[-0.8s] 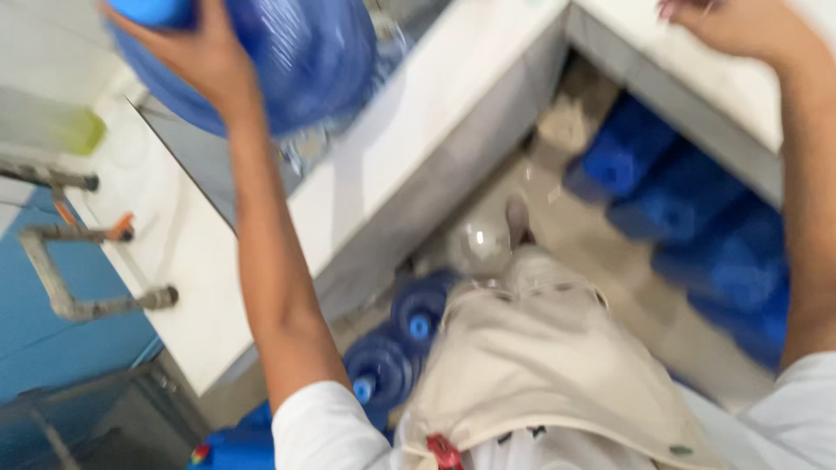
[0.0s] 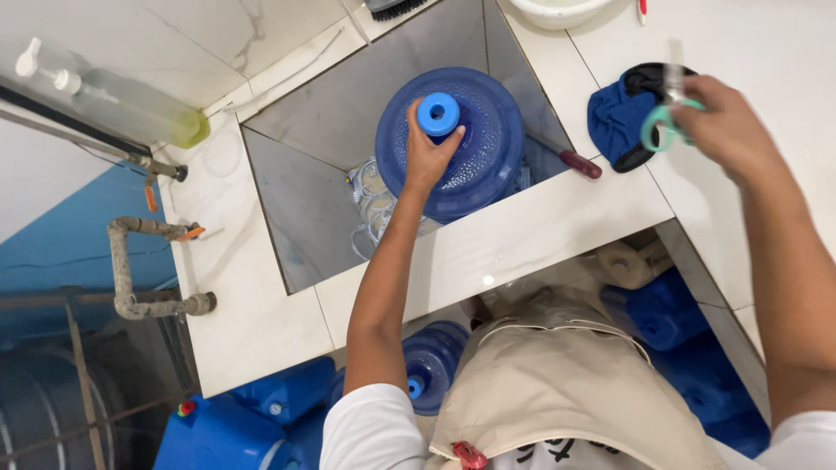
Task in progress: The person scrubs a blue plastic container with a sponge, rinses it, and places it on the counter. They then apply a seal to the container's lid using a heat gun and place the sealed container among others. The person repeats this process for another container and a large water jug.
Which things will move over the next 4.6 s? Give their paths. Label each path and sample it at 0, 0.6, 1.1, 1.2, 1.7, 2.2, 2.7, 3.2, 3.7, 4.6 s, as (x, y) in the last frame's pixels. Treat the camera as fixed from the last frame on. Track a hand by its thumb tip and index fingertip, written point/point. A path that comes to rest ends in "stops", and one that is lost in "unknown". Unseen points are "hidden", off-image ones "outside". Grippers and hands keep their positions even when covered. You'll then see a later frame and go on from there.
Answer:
large blue water jug: (451, 144) (456, 152) (457, 154) (458, 151) (428, 122) (423, 120) (417, 130) (379, 134) (390, 160) (403, 134)
round blue jug cap: (438, 114) (465, 119) (466, 112) (504, 92) (585, 33) stops
scissors with mint-green handles: (671, 104) (554, 121) (452, 135) (482, 121) (597, 82) stops
yellow and green sponge: hidden hidden hidden outside outside outside (401, 56) (368, 147) (359, 98) (408, 57)
left hand: (461, 125)/(426, 93) (473, 62)/(473, 91) (457, 58)/(489, 86) (462, 80)/(489, 87) (383, 36)/(396, 11) (362, 38)/(377, 25) (383, 54)/(373, 56) (355, 82)/(344, 83) (351, 104)/(338, 104) (360, 104)/(355, 103)
right hand: (667, 119)/(667, 102) (471, 70)/(495, 104) (482, 101)/(503, 113) (516, 86)/(530, 99) (607, 61)/(644, 49) (529, 5)/outside (408, 101)/(401, 78) (392, 138)/(386, 132) (380, 128)/(376, 118) (424, 72)/(422, 72)

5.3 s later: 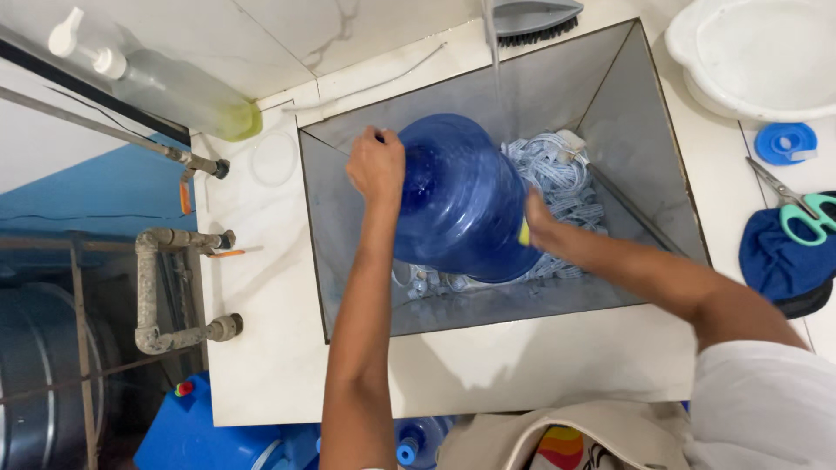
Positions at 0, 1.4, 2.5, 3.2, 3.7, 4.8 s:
large blue water jug: (457, 198) (524, 170) (525, 171) (502, 165) (512, 159) (517, 180)
yellow and green sponge: (526, 230) (502, 52) (500, 79) (497, 72) (486, 73) (507, 86)
left hand: (397, 128)/(388, 132) (468, 60)/(492, 62) (546, 95)/(492, 72) (535, 114)/(510, 67) (524, 102)/(485, 60) (533, 116)/(502, 56)
right hand: (520, 165)/(491, 178) (501, 28)/(491, 42) (482, 115)/(533, 97) (471, 101)/(522, 100) (465, 99)/(510, 106) (520, 86)/(516, 100)

